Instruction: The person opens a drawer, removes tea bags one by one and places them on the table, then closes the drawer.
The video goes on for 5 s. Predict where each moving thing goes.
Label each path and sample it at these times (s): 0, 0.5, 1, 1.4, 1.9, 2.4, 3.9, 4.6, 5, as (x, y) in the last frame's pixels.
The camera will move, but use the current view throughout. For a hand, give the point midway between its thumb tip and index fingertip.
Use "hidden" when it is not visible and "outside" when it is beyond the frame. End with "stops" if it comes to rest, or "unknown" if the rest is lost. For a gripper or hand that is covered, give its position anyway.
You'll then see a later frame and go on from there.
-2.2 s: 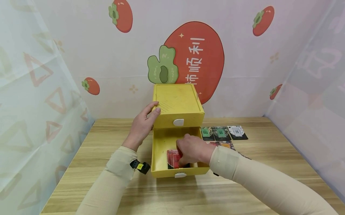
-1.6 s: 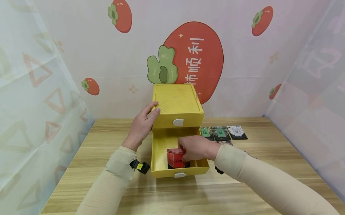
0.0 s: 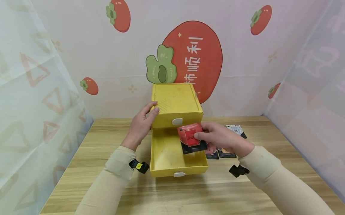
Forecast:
red tea bag: (192, 138) (216, 131) (235, 133) (242, 138) (246, 146) (244, 148) stops
right hand: (191, 136) (215, 130) (237, 132) (245, 139) (250, 146) (249, 150) (248, 151) (230, 135) (215, 137)

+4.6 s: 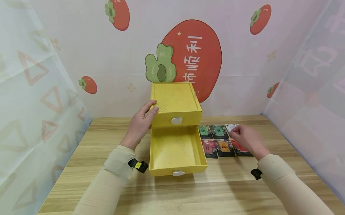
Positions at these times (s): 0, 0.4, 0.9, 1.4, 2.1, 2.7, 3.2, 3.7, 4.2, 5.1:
yellow drawer with white handle: (178, 155) (178, 155) (178, 155) (178, 155) (178, 155) (178, 155) (177, 148) (176, 141) (176, 136) (176, 132)
right hand: (229, 135) (214, 136) (198, 148) (183, 165) (176, 173) (174, 172) (175, 160) (177, 147) (174, 137) (174, 132)

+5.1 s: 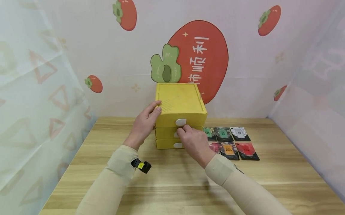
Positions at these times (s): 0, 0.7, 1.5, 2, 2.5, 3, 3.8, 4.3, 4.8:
yellow drawer with white handle: (177, 144) (177, 144) (176, 144) (177, 146) (178, 151) (179, 155) (179, 160) (179, 161) (179, 163)
right hand: (178, 134) (178, 134) (177, 144) (178, 146) (178, 157) (180, 166) (182, 175) (180, 180) (180, 183)

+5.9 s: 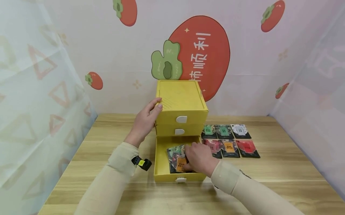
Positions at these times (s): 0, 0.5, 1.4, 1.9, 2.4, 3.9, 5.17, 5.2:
orange-labeled tea bag: (182, 164) (179, 163) (186, 148) (201, 144) (213, 145) (215, 169) stops
right hand: (184, 165) (184, 162) (192, 147) (207, 143) (218, 144) (220, 167) stops

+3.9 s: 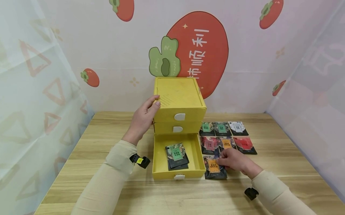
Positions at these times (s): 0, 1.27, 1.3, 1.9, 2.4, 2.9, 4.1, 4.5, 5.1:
right hand: (218, 164) (218, 163) (218, 163) (216, 157) (196, 145) (181, 152) (175, 156) (177, 154) (179, 152)

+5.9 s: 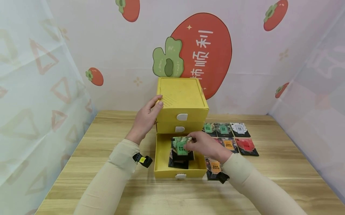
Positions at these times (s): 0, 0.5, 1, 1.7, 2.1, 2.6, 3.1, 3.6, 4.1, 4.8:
green-labeled tea bag: (182, 148) (192, 142) (209, 142) (231, 152) (239, 161) (238, 165) (237, 166) stops
right hand: (185, 148) (196, 142) (214, 141) (234, 150) (241, 159) (241, 164) (240, 165) stops

